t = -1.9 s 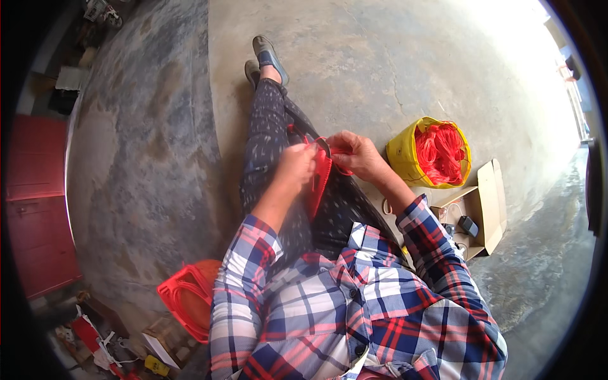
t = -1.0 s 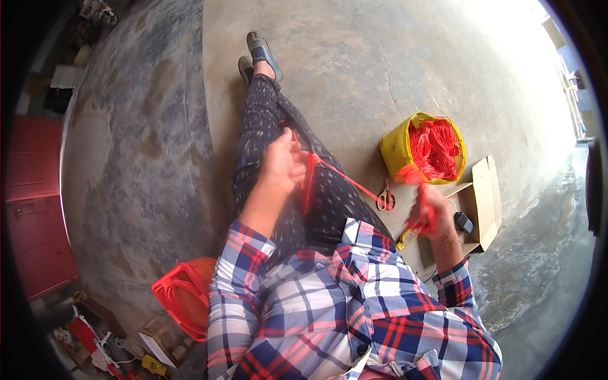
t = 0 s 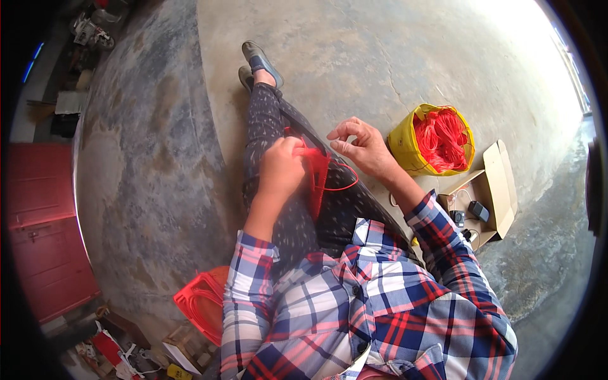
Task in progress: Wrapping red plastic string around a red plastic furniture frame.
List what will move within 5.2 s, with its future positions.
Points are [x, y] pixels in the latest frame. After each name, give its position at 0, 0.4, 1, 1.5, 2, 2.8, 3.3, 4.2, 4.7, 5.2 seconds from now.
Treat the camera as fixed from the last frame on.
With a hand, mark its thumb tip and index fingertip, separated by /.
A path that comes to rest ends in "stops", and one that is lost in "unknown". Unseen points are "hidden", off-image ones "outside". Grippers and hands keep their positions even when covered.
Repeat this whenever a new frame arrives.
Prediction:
bundle of red plastic string: [302, 157] [281, 121] [313, 152] [483, 155] [360, 154] [321, 163] [406, 129] [378, 197] [311, 137] [336, 154]
left hand: [296, 154]/[299, 144] [268, 102]/[280, 99] [313, 151]/[310, 146] [328, 161]/[330, 160] [328, 165]/[327, 159] [310, 149]/[312, 155] [314, 133]/[318, 141] [298, 135]/[313, 151] [316, 132]/[312, 128] [324, 170]/[318, 157]
right hand: [335, 144]/[334, 140] [348, 159]/[310, 158] [327, 152]/[326, 140] [492, 134]/[489, 130] [349, 159]/[343, 149] [329, 161]/[327, 150] [414, 118]/[401, 121] [376, 205]/[376, 206] [336, 150]/[336, 133] [354, 158]/[353, 150]

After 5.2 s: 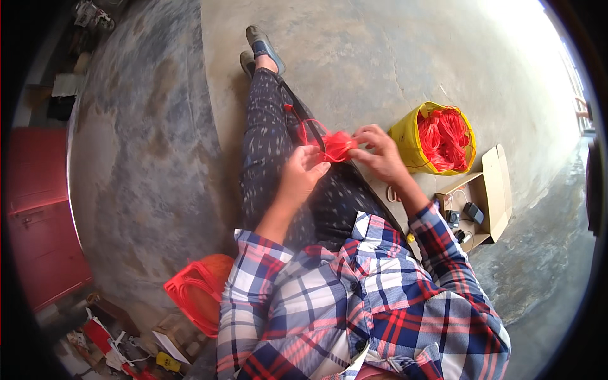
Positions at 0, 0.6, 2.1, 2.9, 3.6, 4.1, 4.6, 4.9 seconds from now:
bundle of red plastic string: [336, 146] [400, 162] [452, 126] [309, 152] [373, 120] [454, 246] [317, 168] [320, 147]
red and black furniture frame: [320, 157] [327, 162] [326, 158] [321, 173] [324, 157] [326, 156] [319, 150] [318, 169]
left hand: [324, 162]/[318, 148] [332, 171]/[329, 165] [314, 138]/[317, 150] [303, 143]/[308, 145] [329, 168]/[325, 164] [335, 161]/[325, 154] [312, 148]/[314, 153] [305, 130]/[309, 138]
right hand: [355, 152]/[354, 144] [391, 152]/[383, 144] [461, 113]/[452, 115] [364, 154]/[349, 169] [385, 110]/[374, 108] [476, 226]/[447, 231] [328, 158]/[326, 151] [327, 148]/[324, 132]

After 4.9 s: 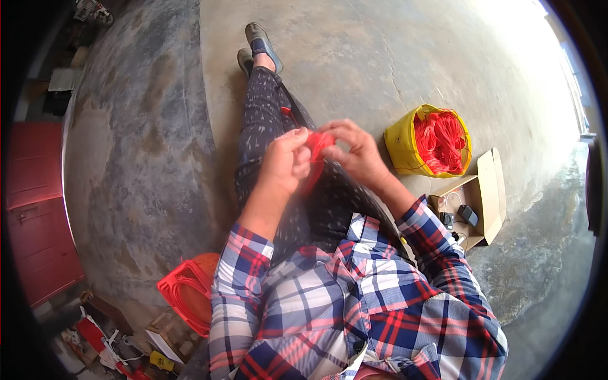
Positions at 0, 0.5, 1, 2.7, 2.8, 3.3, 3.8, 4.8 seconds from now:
bundle of red plastic string: [317, 147] [417, 187] [344, 176] [355, 162] [348, 174] [320, 159] [388, 122] [350, 182]
red and black furniture frame: [315, 169] [320, 159] [312, 147] [327, 150] [324, 144] [324, 147] [321, 154] [319, 141]
left hand: [303, 129]/[307, 138] [296, 133]/[306, 150] [334, 166]/[340, 157] [334, 166]/[326, 159] [332, 165]/[322, 156] [311, 140]/[314, 145] [320, 128]/[322, 137] [349, 173]/[350, 169]
right hand: [325, 148]/[322, 132] [423, 178]/[421, 195] [349, 180]/[332, 205] [349, 176]/[343, 163] [344, 190]/[338, 177] [345, 155]/[341, 150] [388, 117]/[377, 113] [361, 181]/[342, 205]

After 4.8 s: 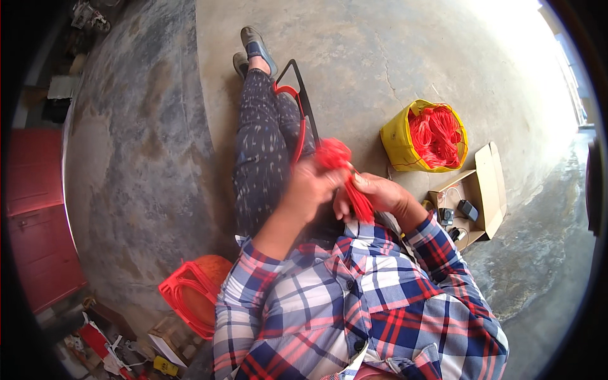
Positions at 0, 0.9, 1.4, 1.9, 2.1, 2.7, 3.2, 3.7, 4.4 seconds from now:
bundle of red plastic string: [346, 179] [411, 154] [490, 313] [316, 159] [309, 147] [443, 180] [358, 194] [294, 140] [408, 219]
red and black furniture frame: [314, 139] [321, 149] [323, 147] [318, 142] [318, 142] [319, 149] [317, 144] [317, 144] [323, 148]
left hand: [344, 169]/[346, 166] [326, 163]/[319, 158] [330, 153]/[319, 146] [313, 136]/[315, 146] [296, 123]/[302, 133] [304, 125]/[311, 143] [359, 185]/[358, 177] [307, 151]/[306, 145] [332, 162]/[323, 159]
right hand: [357, 177]/[339, 202] [432, 143]/[412, 155] [529, 272]/[499, 307] [326, 154]/[323, 142] [324, 147]/[325, 124] [449, 164]/[444, 173] [368, 170]/[345, 188] [317, 156]/[314, 145] [419, 216]/[387, 179]

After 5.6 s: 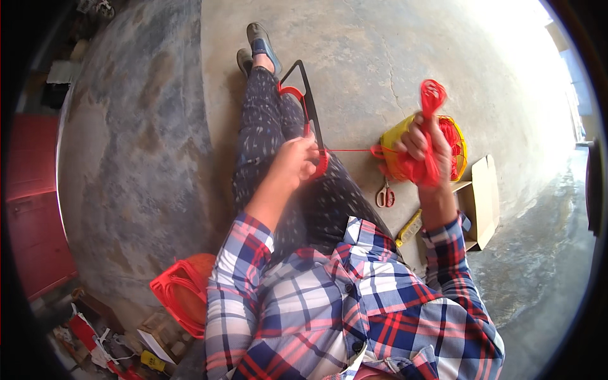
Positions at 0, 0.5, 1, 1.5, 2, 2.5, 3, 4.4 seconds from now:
bundle of red plastic string: [426, 141] [394, 171] [292, 130] [336, 141] [446, 213] [322, 166] [338, 140] [302, 148]
left hand: [311, 130]/[312, 146] [342, 165]/[333, 155] [278, 143]/[287, 127] [325, 166]/[318, 158] [331, 170]/[322, 163] [316, 148]/[316, 154] [310, 128]/[311, 140] [310, 146]/[307, 145]
right hand: [437, 120]/[422, 122] [402, 154]/[390, 158] [347, 135]/[340, 130] [347, 143]/[345, 138] [448, 216]/[425, 204] [341, 157]/[337, 153] [343, 136]/[340, 124] [321, 154]/[322, 148]

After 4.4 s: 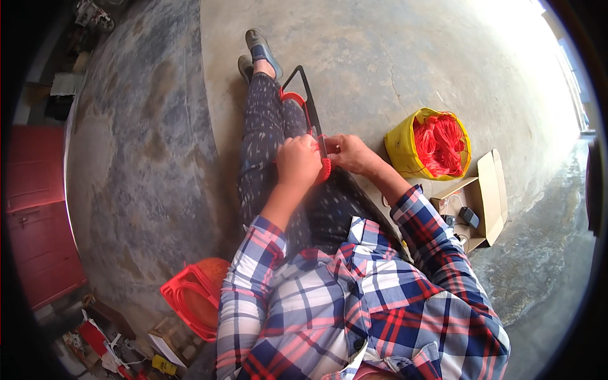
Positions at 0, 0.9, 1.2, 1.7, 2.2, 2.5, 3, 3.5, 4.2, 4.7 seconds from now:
bundle of red plastic string: [306, 152] [441, 203] [326, 166] [318, 150] [460, 172] [396, 172] [298, 154] [371, 153] [398, 238] [367, 183]
red and black furniture frame: [322, 150] [317, 145] [321, 152] [321, 152] [320, 151] [318, 146] [323, 150] [322, 152] [335, 161] [333, 157]
left hand: [313, 149]/[310, 148] [337, 154]/[329, 136] [316, 147]/[318, 153] [309, 136]/[311, 145] [316, 151]/[317, 158] [342, 173]/[341, 163] [300, 150]/[309, 143] [320, 153]/[308, 134] [331, 173]/[326, 147] [314, 147]/[315, 151]
right hand: [325, 157]/[326, 151] [457, 232]/[466, 181] [350, 157]/[346, 155] [326, 152]/[321, 133] [473, 169]/[461, 184] [405, 162]/[389, 177] [335, 148]/[333, 146] [378, 156]/[371, 146] [415, 235]/[411, 212] [382, 182]/[371, 178]

